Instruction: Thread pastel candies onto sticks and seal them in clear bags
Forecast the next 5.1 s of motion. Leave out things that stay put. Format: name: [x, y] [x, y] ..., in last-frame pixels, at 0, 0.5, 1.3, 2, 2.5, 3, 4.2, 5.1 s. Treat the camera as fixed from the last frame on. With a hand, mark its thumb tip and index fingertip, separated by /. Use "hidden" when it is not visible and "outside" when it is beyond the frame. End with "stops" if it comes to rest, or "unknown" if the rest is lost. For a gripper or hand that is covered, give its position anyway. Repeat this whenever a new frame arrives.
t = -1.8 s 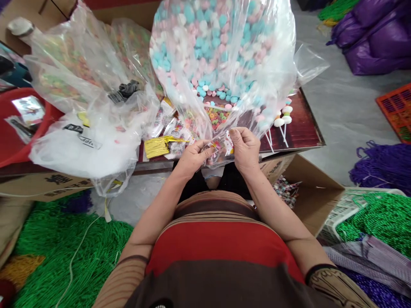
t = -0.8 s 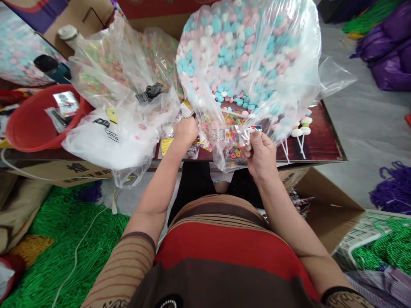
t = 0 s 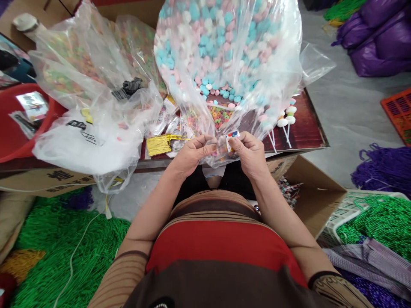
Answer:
clear printed candy wrapper bag: [222, 145] [221, 151] [230, 142] [211, 129] [210, 131] [208, 140] [214, 143] [196, 132]
pastel candy skewer on a white stick: [290, 110] [290, 110] [290, 110] [298, 109] [294, 120] [259, 140] [243, 148] [219, 149]
left hand: [220, 145]/[214, 145] [220, 145]/[210, 157] [214, 140]/[209, 151] [207, 135]/[202, 137] [201, 132]/[201, 133] [197, 139]/[199, 142] [189, 128]/[217, 139] [206, 133]/[218, 123]
right hand: [229, 139]/[232, 145] [227, 138]/[235, 156] [262, 123]/[256, 138] [300, 131]/[294, 133] [302, 140]/[300, 143] [288, 148]/[283, 151] [268, 156]/[268, 157] [240, 162]/[237, 161]

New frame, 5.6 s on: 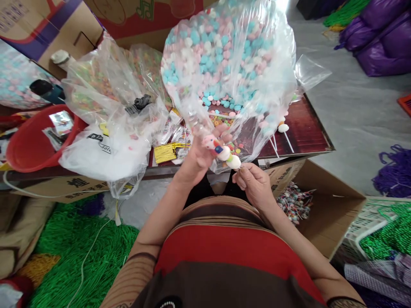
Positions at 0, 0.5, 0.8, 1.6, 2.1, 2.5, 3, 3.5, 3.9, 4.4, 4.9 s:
clear printed candy wrapper bag: [200, 137] [190, 135] [191, 137] [208, 146] [215, 140] [189, 138] [187, 132] [183, 130] [182, 134] [188, 137] [191, 134]
pastel candy skewer on a white stick: [223, 153] [222, 152] [219, 155] [225, 164] [220, 160] [208, 166] [204, 148] [207, 147] [208, 149] [207, 151] [207, 148]
left hand: [203, 165]/[218, 135] [190, 125]/[197, 129] [191, 123]/[203, 133] [215, 142]/[217, 143] [228, 197]/[232, 159] [194, 146]/[210, 155] [212, 132]/[210, 141] [170, 116]/[180, 113] [177, 122]/[184, 117] [184, 123]/[191, 118] [194, 121]/[202, 120]
right hand: [242, 168]/[237, 171] [245, 165]/[243, 167] [242, 168]/[234, 178] [233, 170]/[234, 183] unknown

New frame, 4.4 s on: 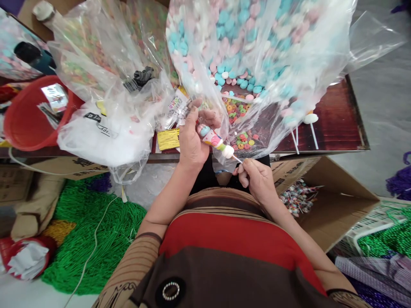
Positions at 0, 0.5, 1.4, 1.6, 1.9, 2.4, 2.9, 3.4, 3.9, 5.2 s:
clear printed candy wrapper bag: [195, 124] [200, 121] [210, 124] [213, 124] [216, 126] [216, 100] [212, 115] [225, 110] [243, 113] [260, 121]
pastel candy skewer on a white stick: [216, 142] [217, 138] [224, 135] [226, 136] [226, 140] [225, 125] [224, 132] [230, 124] [240, 128] [251, 134]
left hand: [191, 106]/[200, 100] [205, 103]/[214, 103] [203, 106]/[213, 98] [204, 104]/[218, 109] [215, 106]/[224, 117] [244, 131]/[243, 132] [226, 114]/[233, 126] [249, 143]/[247, 135] [249, 145]/[243, 147] [251, 143]/[245, 141]
right hand: [243, 159]/[237, 172] [240, 159]/[233, 161] [244, 156]/[242, 157] [246, 155]/[243, 157] [248, 156]/[242, 164] [240, 159]/[233, 161] [241, 160]/[232, 164] [240, 157]/[232, 157] [249, 140]/[243, 140] [252, 150]/[253, 153]

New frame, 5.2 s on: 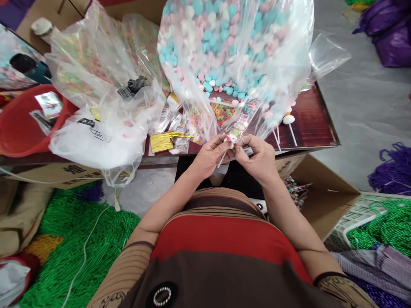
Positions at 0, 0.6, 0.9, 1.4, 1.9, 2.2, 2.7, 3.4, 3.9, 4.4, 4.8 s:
clear printed candy wrapper bag: [241, 121] [239, 123] [237, 125] [235, 127] [236, 129] [240, 131] [233, 139] [212, 136] [208, 138] [214, 140] [215, 137]
pastel candy skewer on a white stick: [235, 133] [232, 132] [231, 133] [230, 135] [231, 136] [233, 139] [232, 149] [219, 146] [216, 147] [221, 148] [221, 146]
left hand: [234, 140]/[230, 140] [230, 138]/[221, 138] [228, 141]/[221, 140] [228, 143]/[220, 141] [226, 144]/[221, 142] [230, 144]/[225, 141] [233, 135]/[238, 139] [225, 133]/[219, 136] [223, 135]/[215, 135] [218, 136]/[221, 137] [220, 129]/[223, 133]
right hand: [237, 147]/[238, 150] [234, 144]/[234, 139] [235, 144]/[231, 143] [232, 144]/[228, 144] [233, 144]/[230, 147] [231, 150]/[229, 153] [238, 156]/[239, 158] [234, 153]/[231, 155] [230, 161]/[226, 153] [227, 153]/[228, 152] [225, 156]/[231, 164]

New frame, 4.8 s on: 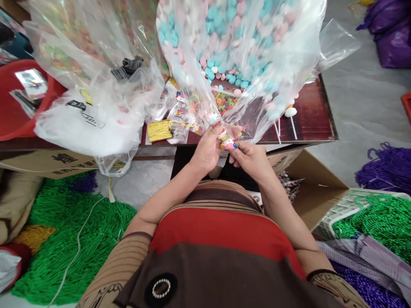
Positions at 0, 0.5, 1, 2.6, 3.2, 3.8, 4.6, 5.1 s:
clear printed candy wrapper bag: [217, 127] [215, 132] [217, 134] [225, 114] [232, 106] [244, 100] [232, 110] [236, 109]
pastel candy skewer on a white stick: [223, 136] [219, 139] [220, 141] [227, 123] [233, 114] [243, 109] [233, 118] [237, 117]
left hand: [223, 117]/[225, 122] [211, 108]/[214, 114] [219, 112]/[219, 120] unknown
right hand: [227, 146]/[231, 155] [225, 151]/[230, 163] [220, 150]/[224, 161] [232, 146]/[227, 152] [237, 142]/[229, 149] [242, 138]/[233, 147] [241, 136]/[235, 151] [237, 140]/[229, 145]

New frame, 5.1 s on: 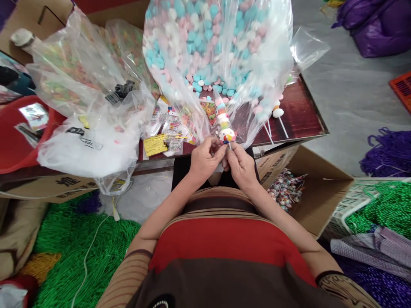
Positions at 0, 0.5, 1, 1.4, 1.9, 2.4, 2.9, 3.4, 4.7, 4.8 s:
clear printed candy wrapper bag: [223, 118] [205, 125] [204, 124] [198, 133] [199, 136] [189, 134] [197, 137] [203, 137] [215, 123] [228, 132]
pastel candy skewer on a white stick: [225, 125] [213, 130] [210, 130] [206, 139] [207, 141] [197, 137] [204, 142] [207, 144] [215, 132] [226, 140]
left hand: [225, 145]/[219, 145] [222, 149]/[220, 153] [223, 138]/[224, 130] [198, 121]/[202, 115] [193, 120]/[201, 116] [178, 118]/[190, 111] [185, 120]/[199, 121] [199, 122]/[211, 123] [225, 146]/[226, 147] [231, 154]/[228, 156]
right hand: [227, 148]/[222, 152] [227, 142]/[227, 150] [228, 147]/[223, 150] [226, 149]/[221, 149] [220, 155]/[220, 152] [224, 154]/[224, 155] [217, 155]/[220, 163] [217, 162]/[219, 172] [230, 151]/[228, 153] [246, 135]/[242, 127]

